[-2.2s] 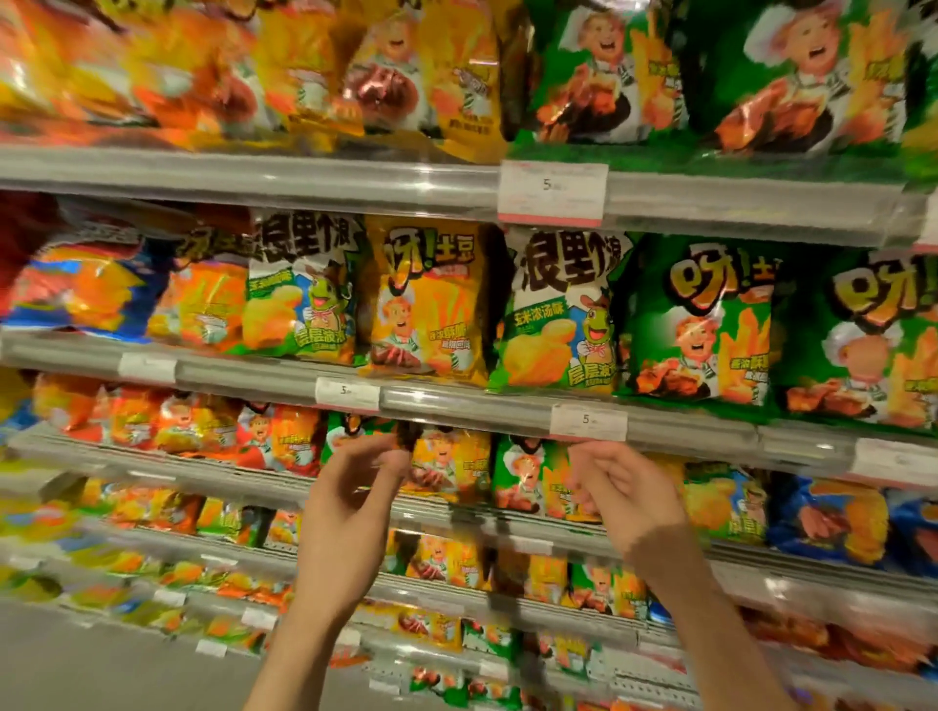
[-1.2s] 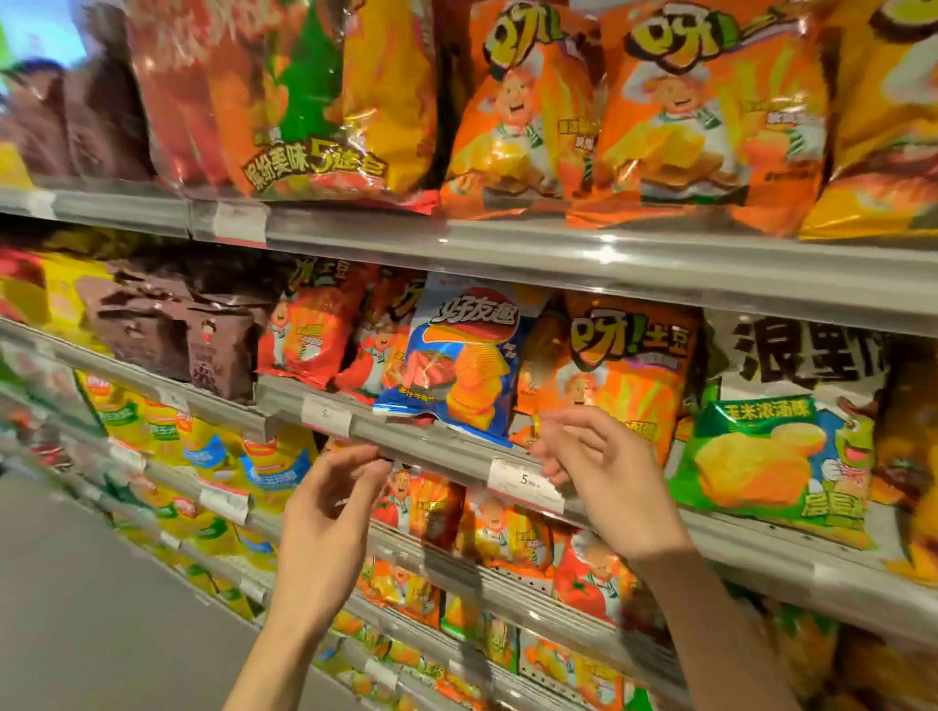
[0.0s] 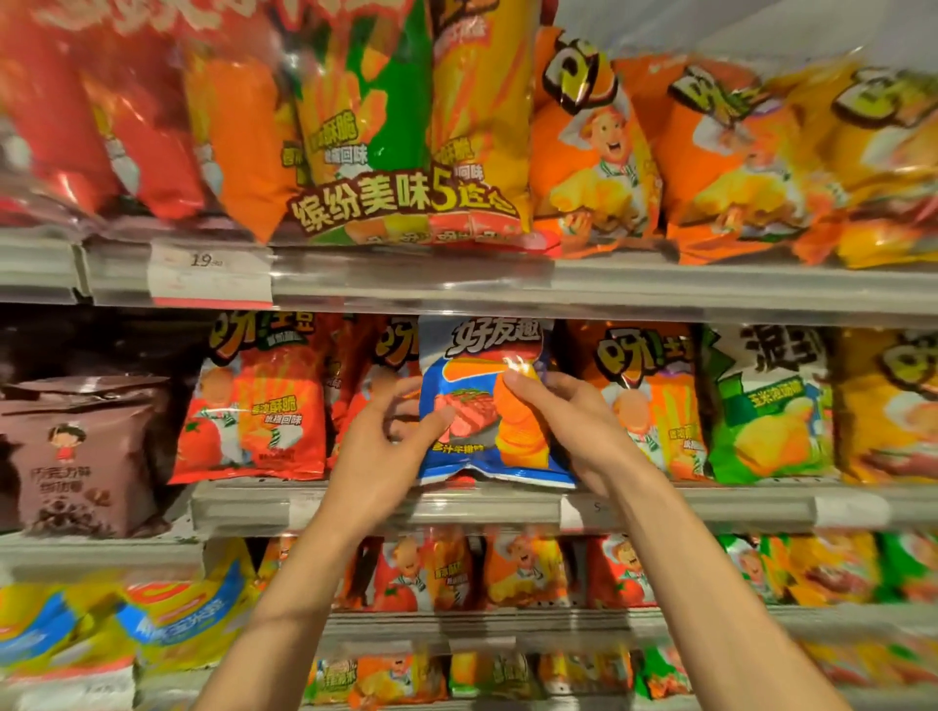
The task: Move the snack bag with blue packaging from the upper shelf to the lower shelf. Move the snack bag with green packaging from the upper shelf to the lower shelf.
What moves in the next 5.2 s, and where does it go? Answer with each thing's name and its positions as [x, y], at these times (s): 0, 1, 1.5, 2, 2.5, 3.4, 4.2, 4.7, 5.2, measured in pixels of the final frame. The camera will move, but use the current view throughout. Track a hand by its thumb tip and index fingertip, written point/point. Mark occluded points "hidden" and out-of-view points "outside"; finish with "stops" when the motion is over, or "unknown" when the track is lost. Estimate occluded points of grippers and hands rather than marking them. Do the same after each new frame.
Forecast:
blue chip bag: [488, 399] [842, 602] outside outside outside outside outside stops
left hand: [450, 410]/[436, 380] [593, 560]/[594, 529] outside outside outside outside outside outside outside
right hand: [506, 378]/[515, 381] [883, 650]/[852, 575] outside outside outside outside outside outside outside

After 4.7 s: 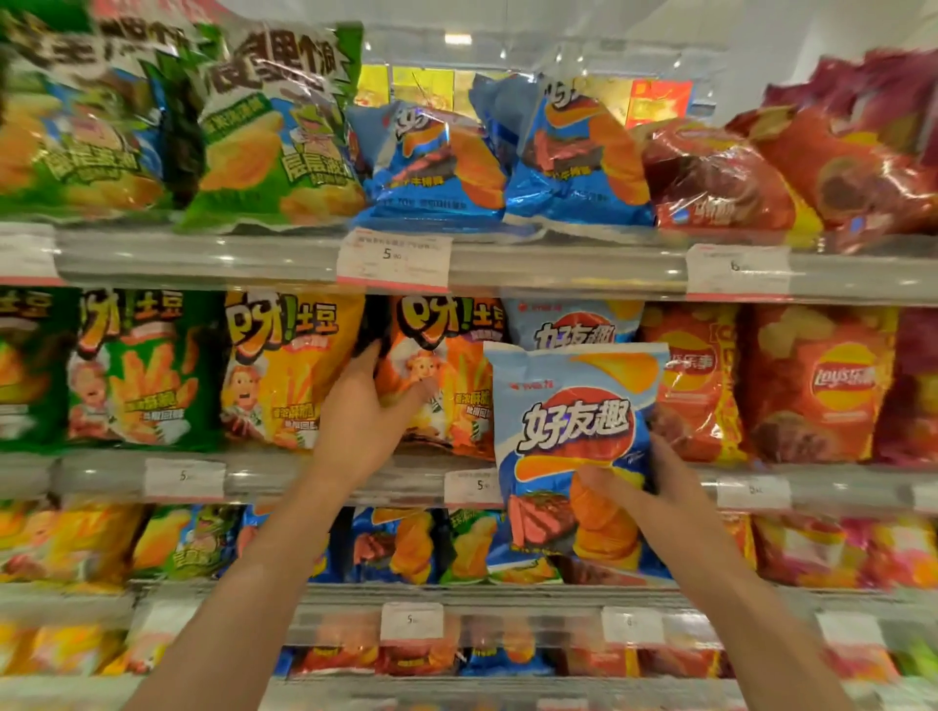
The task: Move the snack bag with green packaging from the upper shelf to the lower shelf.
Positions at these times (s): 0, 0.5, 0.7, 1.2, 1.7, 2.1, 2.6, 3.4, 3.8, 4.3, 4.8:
blue chip bag: [575, 459] [565, 460] [565, 459] [569, 458] [480, 428] [424, 373] [418, 373] [427, 370] [427, 370] hidden hidden
orange potato stick bag: [444, 369] [439, 375] [441, 373] [396, 415] [273, 415] [238, 409] [245, 409] [173, 515] outside outside outside
left hand: [435, 376]/[390, 340] [422, 372]/[384, 349] [429, 362]/[391, 326] [353, 416]/[342, 359] [217, 451]/[195, 391] [181, 440]/[151, 391] [194, 435]/[165, 393] [134, 569]/[101, 515] outside outside outside
right hand: [590, 472]/[602, 426] [571, 474]/[592, 433] [568, 471]/[592, 430] [571, 466]/[599, 436] [466, 427]/[523, 395] [418, 358]/[481, 341] [413, 374]/[471, 340] [398, 520]/[396, 513] [205, 600]/[196, 594] outside outside

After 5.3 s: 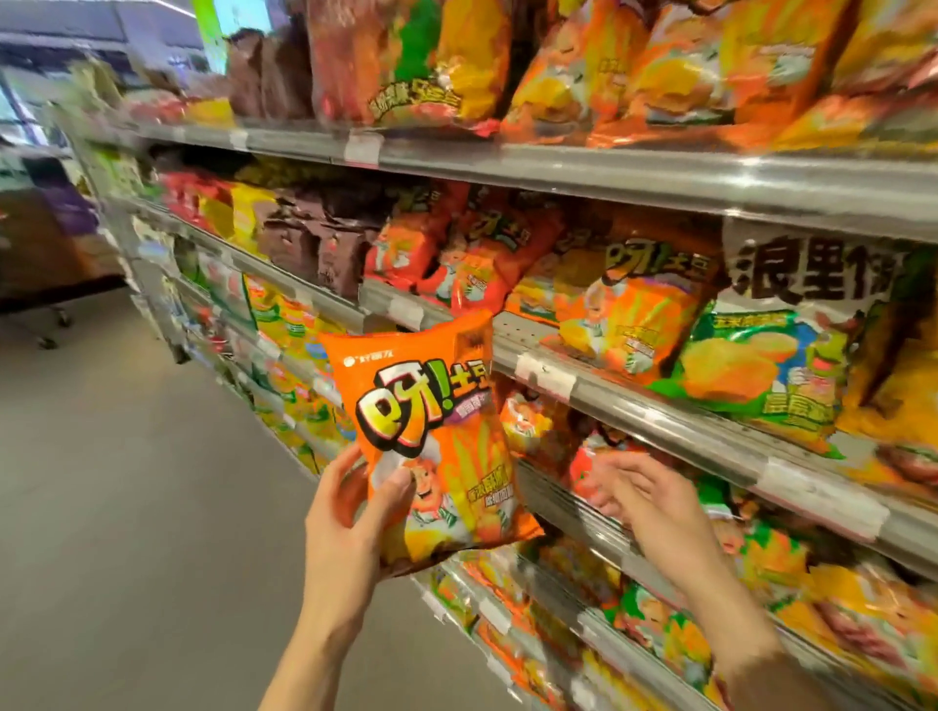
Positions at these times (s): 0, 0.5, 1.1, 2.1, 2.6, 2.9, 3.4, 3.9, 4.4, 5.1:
orange potato stick bag: [435, 440] [462, 340] [503, 262] [527, 271] stops
green and white corn snack bag: [774, 337] [774, 337] [774, 337] [774, 337] [774, 337] [774, 337] [774, 337] [771, 338] [776, 334] [748, 379]
left hand: [409, 479]/[380, 440] [422, 337]/[424, 324] [493, 260]/[487, 242] [517, 268]/[498, 240] [479, 270]/[475, 250] [487, 320]/[492, 310] [606, 333]/[611, 320] [735, 321]/[706, 300] [737, 299]/[715, 280] [667, 348]/[675, 338]
right hand: [597, 465]/[589, 464] [506, 370]/[515, 371] [579, 291]/[625, 275] [582, 302]/[654, 274] [596, 318]/[644, 287] [670, 417]/[688, 407] [903, 510]/[911, 494] [801, 369]/[866, 348] [818, 353]/[839, 341] [758, 361]/[812, 360]

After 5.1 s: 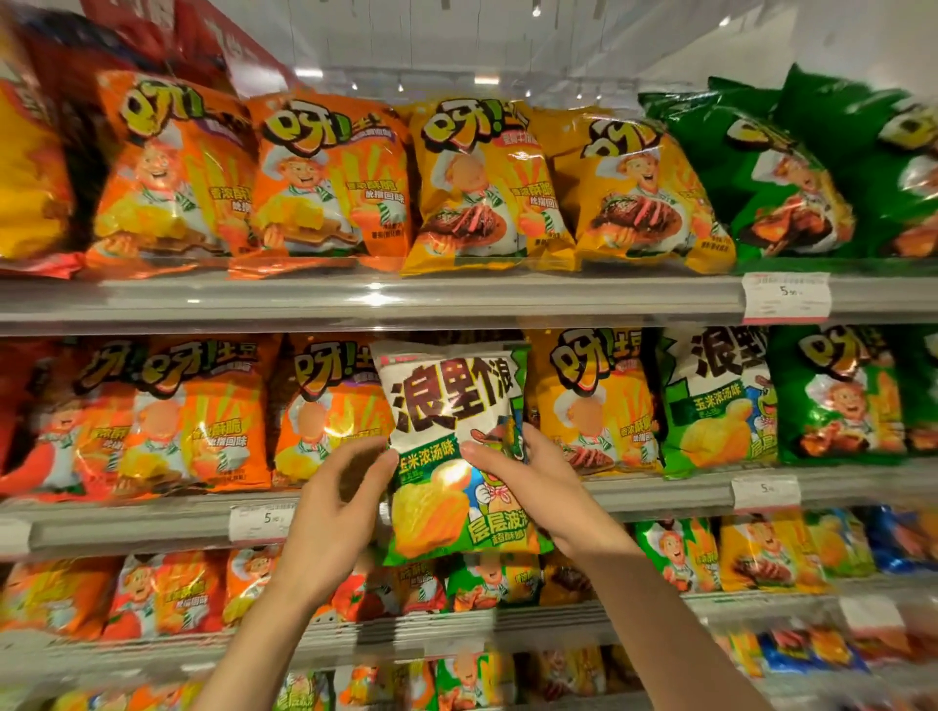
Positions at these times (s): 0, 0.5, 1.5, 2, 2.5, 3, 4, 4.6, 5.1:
green and white corn snack bag: [459, 449] [559, 585] outside outside outside outside outside outside outside
left hand: [392, 455]/[393, 440] [375, 554]/[379, 539] [885, 561]/[876, 545] outside outside outside outside outside outside
right hand: [464, 442]/[487, 412] [548, 589]/[591, 556] outside outside outside outside outside outside outside

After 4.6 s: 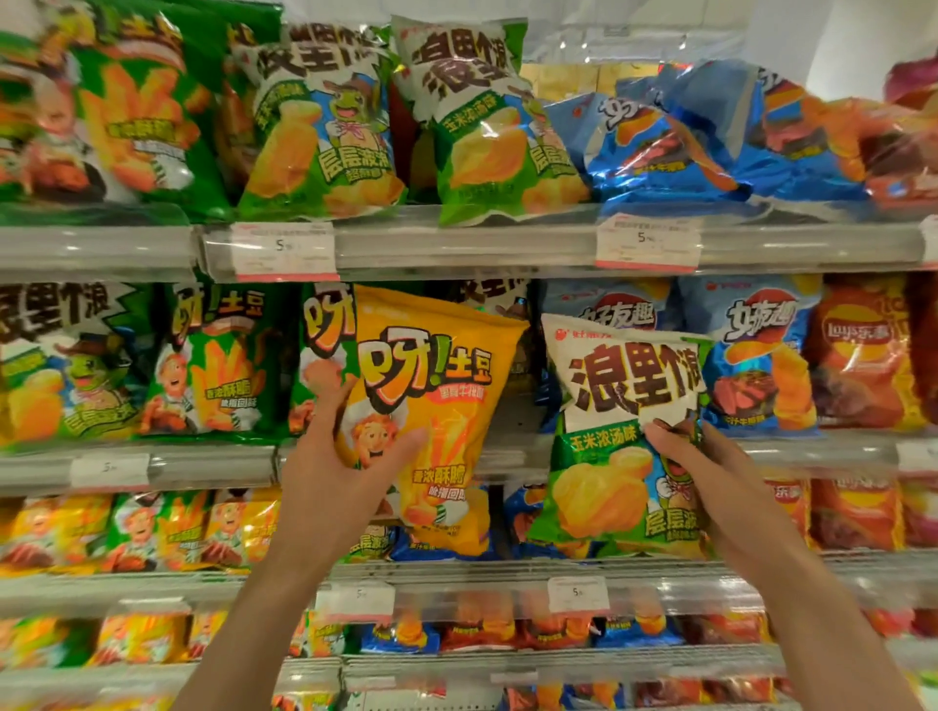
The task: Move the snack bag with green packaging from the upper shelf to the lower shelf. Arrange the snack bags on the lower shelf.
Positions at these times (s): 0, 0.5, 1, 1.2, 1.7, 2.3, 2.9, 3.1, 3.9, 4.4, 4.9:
green and white corn snack bag: [619, 437] [497, 357] [486, 356] stops
yellow potato stick bag: [425, 418] [340, 392] [340, 389] [341, 389] [299, 450] outside outside outside outside outside outside
left hand: [419, 434]/[366, 370] [335, 399]/[253, 354] [339, 401]/[275, 365] [343, 402]/[274, 368] [304, 479]/[234, 438] outside outside outside outside outside outside
right hand: [645, 435]/[637, 415] [506, 319]/[536, 320] [488, 347]/[508, 344] [495, 367]/[523, 337] [508, 467]/[502, 464] [175, 578]/[173, 581] outside outside outside outside outside

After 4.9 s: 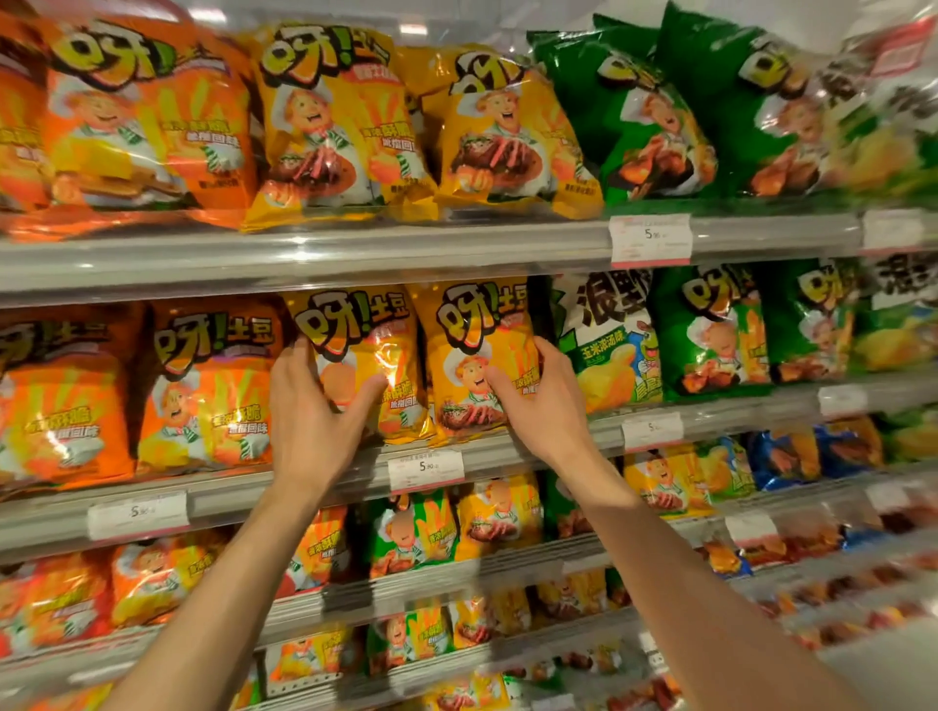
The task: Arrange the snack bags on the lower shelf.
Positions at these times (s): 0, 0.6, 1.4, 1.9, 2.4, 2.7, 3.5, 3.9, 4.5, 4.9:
green and white corn snack bag: [608, 340] [608, 340] [608, 340] [610, 340] [610, 337] [654, 361] [789, 356] [767, 352] [742, 356] [731, 358]
left hand: [377, 375]/[299, 339] [368, 429]/[366, 416] [639, 406]/[632, 400] [649, 348]/[571, 321] [653, 322]/[554, 302] [696, 372]/[621, 345] [828, 363]/[763, 330] [801, 354]/[740, 327] [764, 359]/[711, 335] [760, 361]/[697, 336]
right hand: [491, 363]/[535, 335] [556, 434]/[561, 422] [784, 419]/[772, 416] [733, 348]/[734, 309] [733, 349]/[729, 310] [748, 346]/[734, 310] [864, 341]/[811, 322] [846, 322]/[823, 331] [842, 322]/[856, 318] [846, 318]/[856, 317]

